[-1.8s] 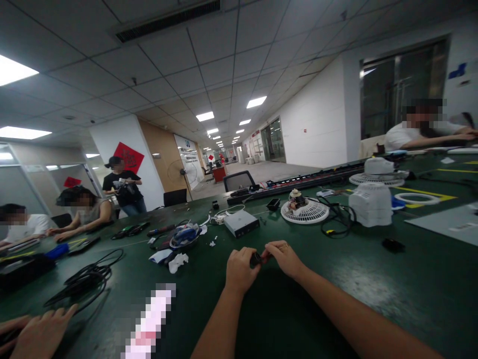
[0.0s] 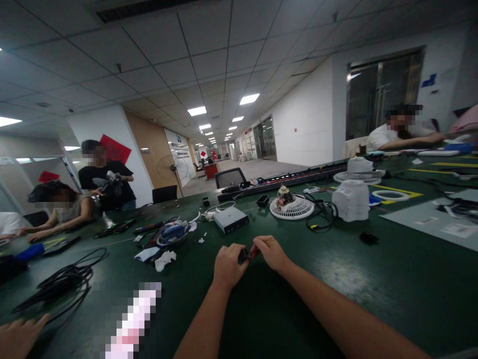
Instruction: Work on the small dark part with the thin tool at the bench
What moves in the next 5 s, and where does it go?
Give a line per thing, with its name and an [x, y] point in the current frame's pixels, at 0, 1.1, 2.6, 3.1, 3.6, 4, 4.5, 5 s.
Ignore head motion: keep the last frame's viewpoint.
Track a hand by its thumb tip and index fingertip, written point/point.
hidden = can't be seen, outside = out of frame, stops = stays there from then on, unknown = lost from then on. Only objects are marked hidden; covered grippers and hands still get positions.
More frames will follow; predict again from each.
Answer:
left hand: [246, 259]/[246, 250] [247, 259]/[246, 251] [247, 259]/[246, 252] [246, 260]/[245, 253] [243, 257]/[243, 251] [243, 259]/[246, 254] [236, 255]/[241, 246] [238, 256]/[242, 248]
right hand: [253, 239]/[252, 253] [253, 238]/[253, 250] [253, 238]/[252, 251] [251, 238]/[251, 250] [253, 234]/[252, 240] [247, 257]/[252, 252] [260, 256]/[256, 255] [261, 261]/[262, 253]

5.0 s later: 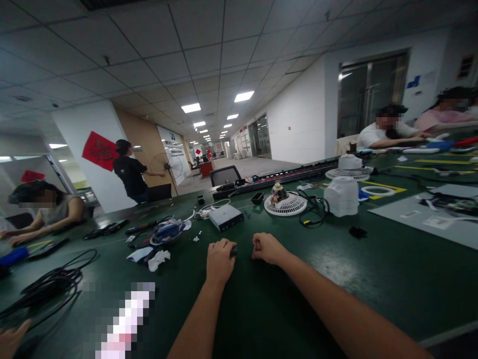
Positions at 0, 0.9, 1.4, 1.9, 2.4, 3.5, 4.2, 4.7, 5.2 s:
left hand: [233, 254]/[237, 245] [242, 255]/[243, 246] stops
right hand: [256, 258]/[256, 250] [244, 247]/[252, 242] [244, 247]/[253, 244] [244, 247]/[253, 246] [245, 234]/[245, 240] [248, 228]/[246, 246] stops

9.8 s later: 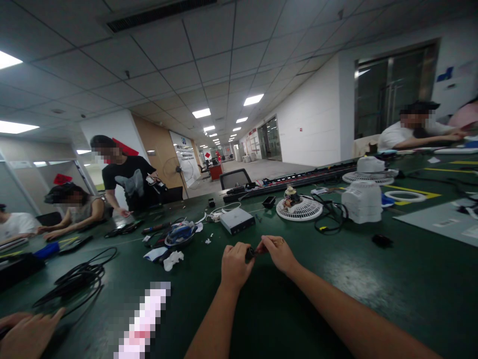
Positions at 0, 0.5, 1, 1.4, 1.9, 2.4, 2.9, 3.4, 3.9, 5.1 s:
right hand: [260, 236]/[259, 252] [260, 238]/[259, 254] [259, 237]/[258, 252] [262, 234]/[260, 251] [260, 237]/[258, 251] [261, 237]/[260, 252] [261, 237]/[259, 253] [260, 236]/[259, 253] [260, 236]/[259, 251] [256, 266]/[258, 260]

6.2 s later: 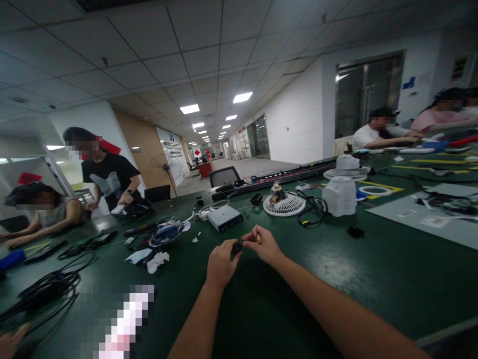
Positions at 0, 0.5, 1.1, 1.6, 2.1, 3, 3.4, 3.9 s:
right hand: [244, 244]/[255, 237] [246, 247]/[254, 240] [244, 247]/[255, 241] [242, 249]/[255, 241] [245, 251]/[253, 244] [243, 249]/[252, 243] [245, 251]/[253, 245] [244, 250]/[249, 248]

